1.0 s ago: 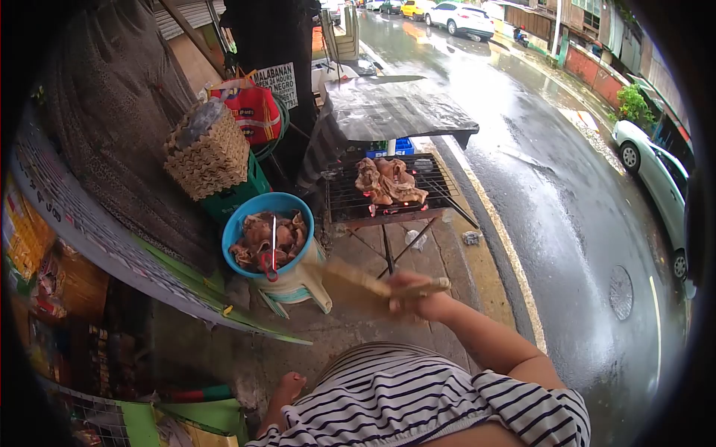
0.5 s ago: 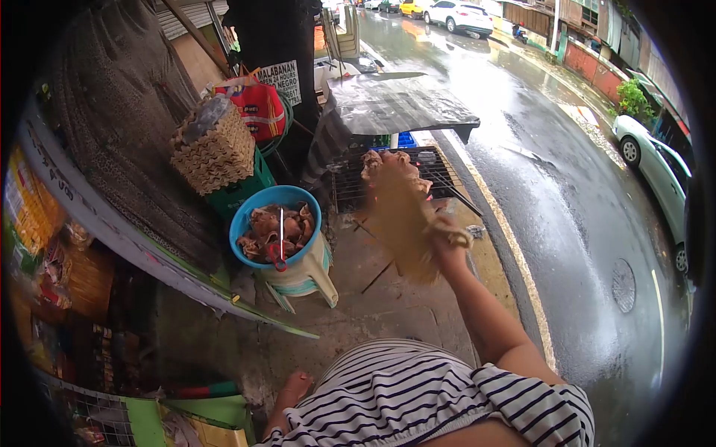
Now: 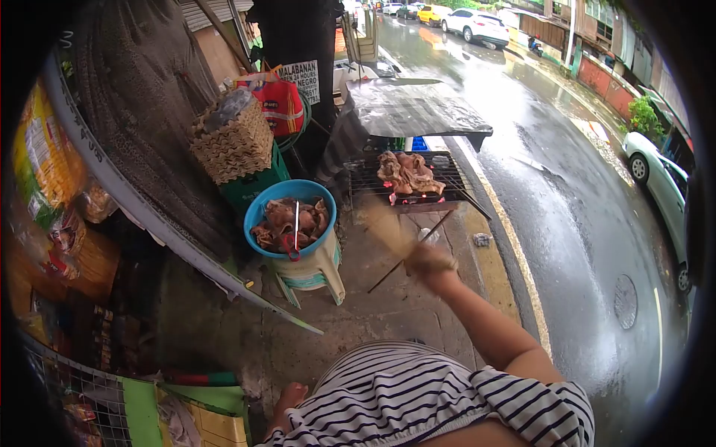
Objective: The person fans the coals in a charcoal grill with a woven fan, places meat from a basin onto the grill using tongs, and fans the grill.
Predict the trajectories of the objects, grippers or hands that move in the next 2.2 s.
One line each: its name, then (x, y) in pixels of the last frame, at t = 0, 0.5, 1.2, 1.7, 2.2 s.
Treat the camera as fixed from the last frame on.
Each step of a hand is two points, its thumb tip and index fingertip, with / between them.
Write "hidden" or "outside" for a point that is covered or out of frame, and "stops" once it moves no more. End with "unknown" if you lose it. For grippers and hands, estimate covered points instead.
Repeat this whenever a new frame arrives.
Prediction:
woven hand fan: (388, 231) (379, 267) (413, 270) (484, 183) (432, 271)
left hand: (307, 389)/(301, 391) (309, 386)/(304, 387) (325, 366)/(318, 368) (348, 357)/(341, 358) (354, 402)/(347, 406)
right hand: (410, 262)/(413, 256) (425, 254)/(426, 246) (451, 264)/(451, 255) (471, 230)/(474, 219) (465, 266)/(462, 256)

